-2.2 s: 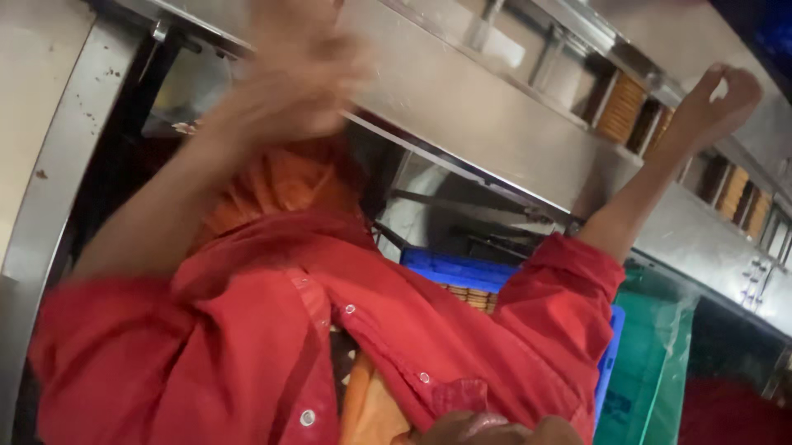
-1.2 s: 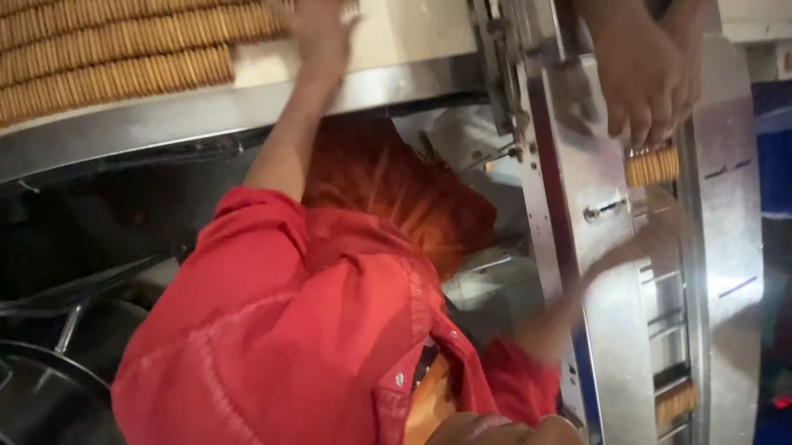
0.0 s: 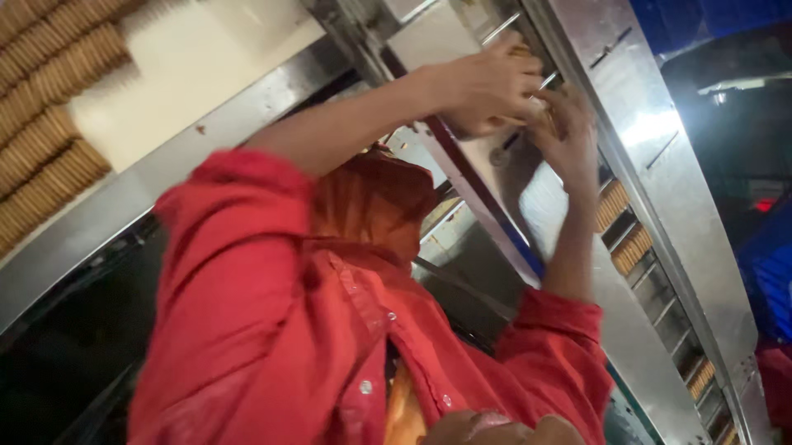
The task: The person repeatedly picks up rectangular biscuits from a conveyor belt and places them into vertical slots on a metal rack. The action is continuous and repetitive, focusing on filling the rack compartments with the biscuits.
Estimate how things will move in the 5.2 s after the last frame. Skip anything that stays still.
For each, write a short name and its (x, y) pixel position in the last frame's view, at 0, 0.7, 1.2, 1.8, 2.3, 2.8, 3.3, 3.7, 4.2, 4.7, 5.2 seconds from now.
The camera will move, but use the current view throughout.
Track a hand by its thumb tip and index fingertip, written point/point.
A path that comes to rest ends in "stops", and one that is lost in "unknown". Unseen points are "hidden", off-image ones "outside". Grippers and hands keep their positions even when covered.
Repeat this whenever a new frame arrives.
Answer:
stack of biscuits: (521, 64) (548, 179) hidden hidden hidden hidden hidden hidden hidden hidden hidden
stack of biscuits: (557, 111) (566, 237) hidden hidden hidden hidden hidden hidden hidden hidden hidden
stack of biscuits: hidden hidden (42, 185) (104, 163) (404, 31) (536, 59) (536, 59) hidden hidden hidden hidden
stack of biscuits: hidden hidden (140, 147) (389, 99) (595, 165) (611, 176) (611, 176) hidden hidden hidden hidden
stack of biscuits: hidden hidden hidden hidden hidden hidden outside (29, 206) (358, 63) (554, 70) (562, 204)
stack of biscuits: hidden hidden hidden hidden hidden hidden (109, 84) (177, 98) (559, 141) (586, 139) (586, 139)
left hand: (502, 117)/(528, 112) (200, 143)/(157, 90) (65, 200)/(29, 166) (145, 173)/(107, 146) (411, 57)/(398, 37) (504, 97)/(523, 36) (38, 205)/outside (91, 208)/(64, 199) (383, 118)/(406, 105) (522, 146)/(528, 141) (68, 74)/(37, 22)
right hand: (533, 123)/(539, 101) (283, 146)/(276, 132) (139, 173)/(104, 130) (345, 133)/(353, 105) (641, 142)/(622, 135) (659, 134)/(651, 129) (125, 123)/(134, 59) (167, 125)/(153, 97) (532, 144)/(556, 113) (600, 129)/(627, 89) (181, 52)/outside

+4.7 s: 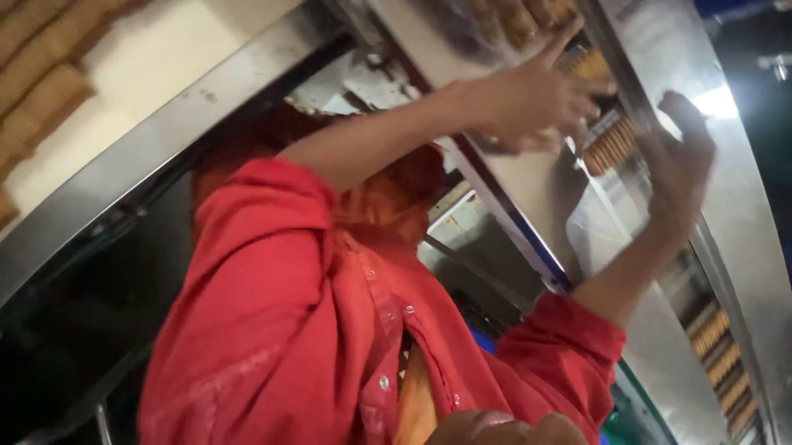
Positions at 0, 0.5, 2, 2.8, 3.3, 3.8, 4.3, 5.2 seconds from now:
stack of biscuits: (589, 69) (580, 205) hidden hidden hidden hidden hidden hidden
stack of biscuits: hidden (77, 17) (571, 148) hidden hidden hidden hidden hidden
stack of biscuits: hidden outside (595, 187) hidden hidden hidden hidden hidden
stack of biscuits: hidden hidden hidden (65, 72) (158, 59) (422, 68) (594, 141) (616, 136)
stack of biscuits: hidden hidden hidden (61, 26) (180, 19) (581, 155) (661, 171) (661, 171)
left hand: (546, 143)/(553, 140) (106, 20)/outside (560, 187)/(598, 173) (56, 68)/(35, 39) (199, 83)/(166, 42) (432, 109)/(444, 97) (574, 174)/(604, 182) (166, 115)/(160, 95)
right hand: (627, 135)/(657, 99) (219, 13)/outside (675, 146)/(670, 138) (139, 68)/(114, 15) (203, 59)/(185, 29) (588, 155)/(596, 141) (706, 132)/(708, 129) (681, 227)/(695, 220)

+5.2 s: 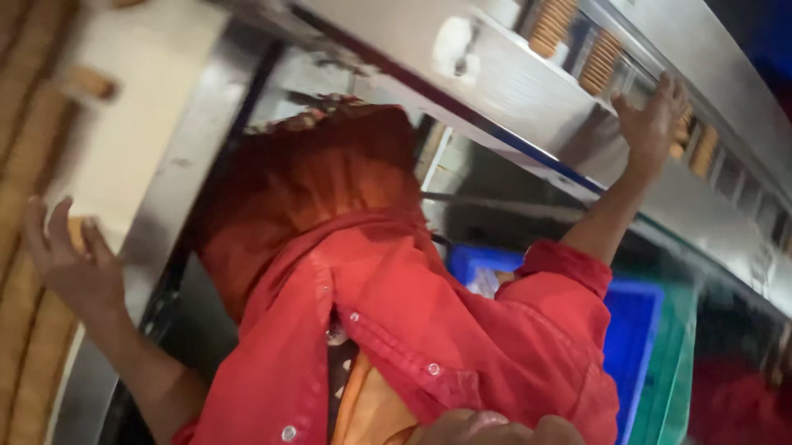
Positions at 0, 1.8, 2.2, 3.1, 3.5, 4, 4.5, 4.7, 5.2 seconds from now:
stack of biscuits: hidden hidden hidden outside outside (33, 112) (409, 36) (412, 79) (412, 79)
stack of biscuits: hidden hidden hidden outside (21, 83) (283, 78) (465, 122) (463, 132) (463, 132)
right hand: (652, 92)/(663, 79) (684, 179)/(683, 170) (679, 183)/(699, 161) outside (18, 109)/outside (256, 100)/(241, 64) (469, 122)/(462, 104) (463, 98)/(457, 93) outside

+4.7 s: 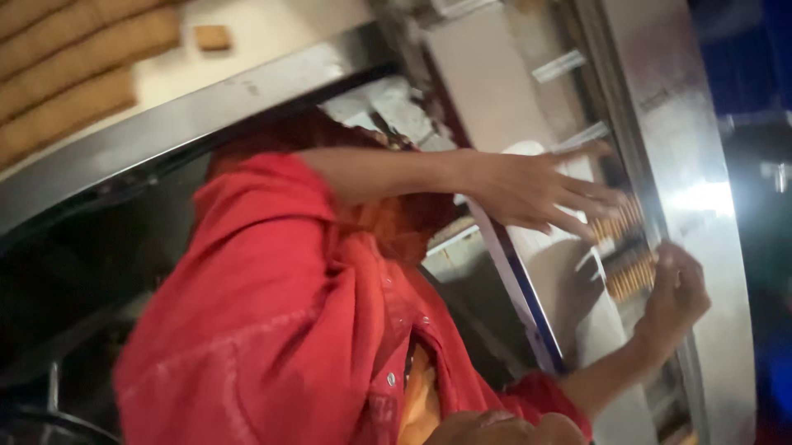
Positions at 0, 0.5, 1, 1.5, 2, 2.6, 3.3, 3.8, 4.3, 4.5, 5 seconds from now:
stack of biscuits: hidden (175, 39) (179, 47) (541, 90) (574, 148) (538, 212) hidden hidden hidden hidden hidden
stack of biscuits: hidden outside (267, 10) (565, 170) (549, 232) (549, 232) hidden hidden hidden hidden hidden
stack of biscuits: hidden hidden hidden hidden hidden (128, 61) (512, 88) (569, 150) (476, 233) stops
stack of biscuits: hidden hidden hidden hidden hidden outside (573, 169) (481, 277) stops
rectangular biscuit: (213, 38) (213, 38) (213, 38) (213, 38) (213, 38) (213, 38) (213, 38) (213, 38) (253, 25) hidden hidden
rectangular biscuit: hidden hidden hidden (221, 83) (221, 83) (221, 83) (221, 83) (221, 83) (221, 83) (225, 67) hidden
left hand: (536, 215)/(565, 222) (211, 45)/(197, 9) (222, 74)/(218, 45) (509, 143)/(529, 147) (522, 173)/(562, 163) (203, 91)/(191, 67) (497, 161)/(527, 166) (534, 193)/(567, 212) (183, 58)/(112, 2) (155, 63)/(93, 9) (167, 76)/(155, 62)
right hand: (650, 255)/(644, 248) (242, 20)/outside (260, 33)/(261, 7) (552, 175)/(566, 153) (583, 198)/(588, 177) (199, 16)/outside (558, 193)/(577, 172) (622, 222)/(627, 205) (266, 46)/(271, 21) (265, 72)/(250, 51) (222, 0)/outside

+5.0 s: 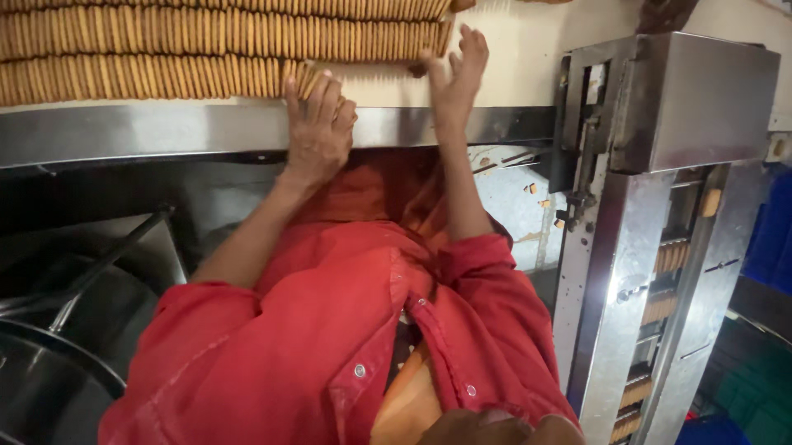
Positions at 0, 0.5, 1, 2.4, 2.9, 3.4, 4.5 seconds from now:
stack of biscuits: (312, 84) (328, 97) (332, 105) (664, 326) hidden hidden hidden
stack of biscuits: hidden (413, 64) (388, 49) (649, 400) hidden hidden hidden
small bunch of biscuits: hidden hidden hidden hidden (679, 233) (682, 231) (697, 231)
left hand: (351, 117)/(348, 104) (365, 130)/(362, 116) (373, 135)/(366, 114) (651, 317)/(674, 317) unknown
right hand: (419, 55)/(448, 29) (391, 79)/(401, 47) (369, 69)/(388, 33) (676, 412)/(699, 426) (661, 244)/(687, 246) (660, 245)/(703, 254) (716, 257)/(726, 248)

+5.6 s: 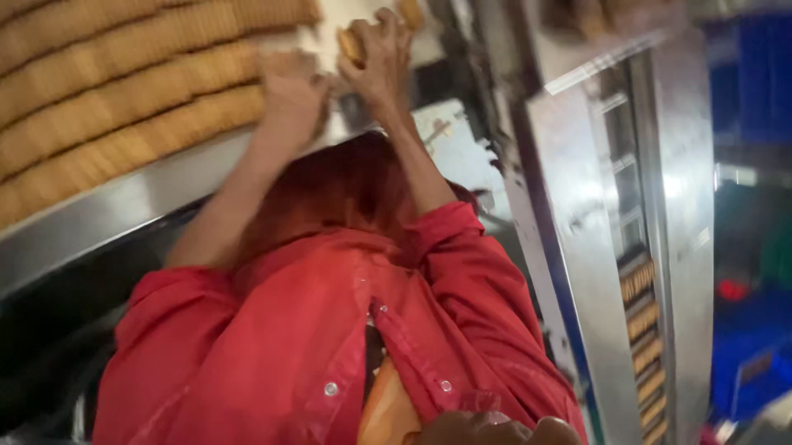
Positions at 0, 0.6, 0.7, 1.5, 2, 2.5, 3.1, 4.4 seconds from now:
stack of biscuits: (291, 68) (643, 185) (646, 202) hidden hidden hidden hidden hidden
stack of biscuits: (363, 43) (637, 266) (647, 269) hidden hidden hidden hidden hidden
stack of biscuits: hidden hidden hidden (227, 90) (237, 104) (386, 96) (593, 118) hidden
stack of biscuits: hidden hidden hidden outside (326, 18) (647, 244) (648, 287) hidden
left hand: (331, 98)/(332, 75) (620, 242)/(630, 233) (634, 251)/(651, 246) (268, 118)/(269, 103) (276, 130)/(275, 116) (407, 121)/(422, 103) (577, 173)/(574, 173) (315, 130)/(309, 100)
right hand: (344, 57)/(351, 20) (623, 272)/(638, 244) (651, 275)/(654, 253) (282, 15)/outside (306, 30)/(312, 5) (614, 236)/(636, 221) (689, 273)/(684, 261) (453, 181)/(462, 160)

